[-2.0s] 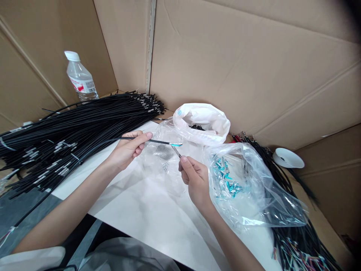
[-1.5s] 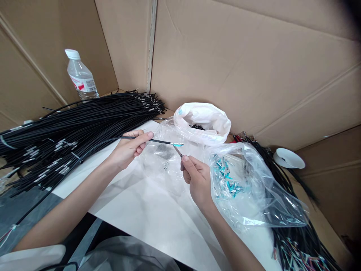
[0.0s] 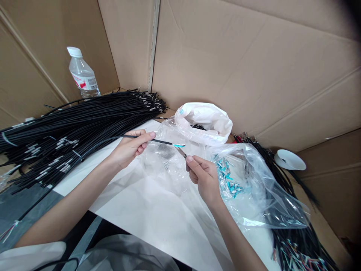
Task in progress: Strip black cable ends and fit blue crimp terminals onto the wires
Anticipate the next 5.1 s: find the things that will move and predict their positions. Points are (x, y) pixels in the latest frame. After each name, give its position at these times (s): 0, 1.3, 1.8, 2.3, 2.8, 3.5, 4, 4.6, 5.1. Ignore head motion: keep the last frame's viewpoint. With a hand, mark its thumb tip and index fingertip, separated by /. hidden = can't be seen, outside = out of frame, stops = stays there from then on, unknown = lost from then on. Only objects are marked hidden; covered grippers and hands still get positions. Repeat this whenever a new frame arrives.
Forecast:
black cable: (124, 136) (125, 136) (124, 137) (122, 135) (123, 136) (123, 136) (124, 136) (126, 136) (162, 134)
black thread snips: (184, 154) (184, 156) (184, 155) (183, 155) (180, 167) (182, 166) (180, 184) (177, 193) (176, 193)
left hand: (158, 135)/(142, 143) (159, 137)/(143, 145) (158, 136)/(144, 146) (156, 132)/(141, 142) (156, 132)/(141, 142) (157, 134)/(141, 142) (155, 133)/(142, 143) (157, 133)/(143, 142) (199, 140)/(178, 148)
right hand: (187, 155)/(189, 172) (186, 153)/(193, 171) (185, 151)/(189, 169) (183, 152)/(185, 170) (178, 169)/(181, 176) (181, 166)/(182, 175) (178, 184)/(184, 192) (175, 194)/(182, 198) (225, 161)/(219, 160)

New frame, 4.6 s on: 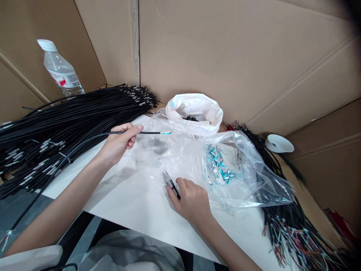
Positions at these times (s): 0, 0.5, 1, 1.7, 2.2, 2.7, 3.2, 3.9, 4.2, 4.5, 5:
black cable: (112, 132) (147, 126) (175, 131) (178, 137) (174, 134) (169, 135) (164, 136) (170, 139) (168, 139) stops
left hand: (144, 127)/(131, 138) (185, 129)/(165, 140) (217, 141)/(197, 146) (213, 149)/(204, 149) (208, 148)/(193, 156) (199, 140)/(181, 155) (188, 138)/(172, 152) (198, 151)/(184, 155) (197, 152)/(183, 155) (195, 151)/(182, 155) (194, 149)/(181, 157)
right hand: (169, 186)/(176, 189) (212, 148)/(208, 148) (238, 154)/(235, 155) (237, 156)/(237, 160) (230, 162)/(228, 166) (222, 164)/(217, 167) (238, 156)/(232, 157) (229, 159)/(214, 167) (234, 166)/(221, 169) (232, 168)/(222, 171) (221, 172)/(213, 172)

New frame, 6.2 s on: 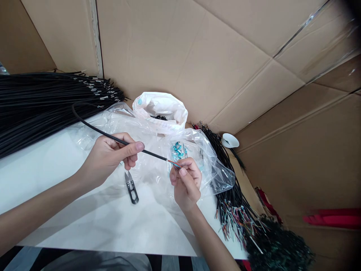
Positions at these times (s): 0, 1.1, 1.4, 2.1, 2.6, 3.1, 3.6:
black cable: (115, 139) (115, 140) (114, 141) (112, 140) (110, 140) (107, 146) (103, 154)
left hand: (146, 147)/(135, 157) (146, 143)/(134, 158) (143, 140)/(131, 157) (143, 141)/(133, 156) (141, 140)/(132, 154) (141, 145)/(134, 154) (142, 150)/(136, 159)
right hand: (181, 168)/(178, 168) (176, 164)/(173, 166) (179, 162)/(181, 159) (180, 167)/(180, 162) (170, 174)/(170, 165) (173, 166)/(175, 161) (172, 154)/(167, 157)

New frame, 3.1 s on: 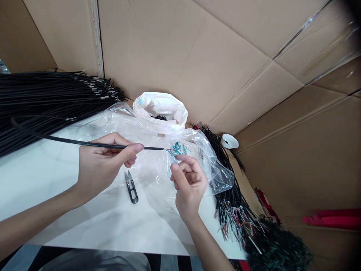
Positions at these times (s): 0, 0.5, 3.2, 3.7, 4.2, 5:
black cable: (107, 145) (104, 153) (99, 74) (145, 110) (145, 154) (140, 136)
right hand: (173, 165)/(175, 160) (171, 153)/(167, 157) (160, 105)/(160, 118) (164, 117)/(162, 128) (160, 161)/(163, 165) (156, 136)/(158, 140)

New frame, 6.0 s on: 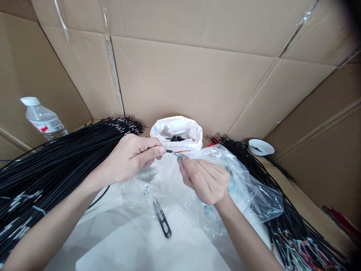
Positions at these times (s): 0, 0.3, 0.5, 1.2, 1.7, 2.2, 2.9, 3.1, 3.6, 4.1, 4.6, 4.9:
black cable: (168, 151) (164, 152) (164, 152) (167, 153) (168, 151) (170, 148) (167, 160) (168, 161) (169, 160) (168, 159) (164, 154) (167, 157)
left hand: (166, 148)/(153, 164) (164, 147)/(151, 162) (164, 148)/(152, 164) (165, 149)/(155, 168) (167, 148)/(159, 164) (166, 151)/(165, 158) (162, 161)/(166, 163) (159, 162)/(165, 163) (161, 161)/(165, 162) (158, 163)/(166, 163) (156, 156)/(164, 156) (160, 158)/(166, 160)
right hand: (177, 162)/(172, 164) (174, 163)/(172, 168) (179, 159)/(178, 165) (182, 151)/(184, 169) (177, 154)/(178, 159) (188, 147)/(184, 151) (187, 151)/(182, 153) (184, 148)/(178, 151) (182, 155)/(178, 158) (178, 153)/(177, 159) (178, 153)/(177, 149) (182, 149)/(182, 154)

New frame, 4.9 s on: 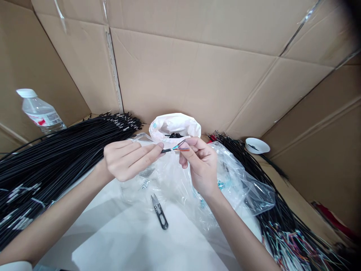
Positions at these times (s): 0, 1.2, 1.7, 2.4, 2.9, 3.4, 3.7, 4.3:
black cable: (166, 151) (165, 144) (165, 143) (163, 140) (165, 144) (165, 146) (164, 148) (163, 163)
left hand: (158, 152)/(164, 154) (160, 146)/(159, 152) (159, 145)/(158, 150) (160, 142)/(158, 146) (161, 146)/(157, 151) (164, 146)/(155, 159) (162, 147)/(150, 160) (160, 162)/(143, 170)
right hand: (180, 143)/(180, 148) (182, 147)/(177, 143) (181, 148)/(181, 149) (180, 144)/(181, 143) (176, 155)/(179, 155) (176, 148)/(173, 148) (176, 151)/(172, 154) (175, 164)/(173, 176)

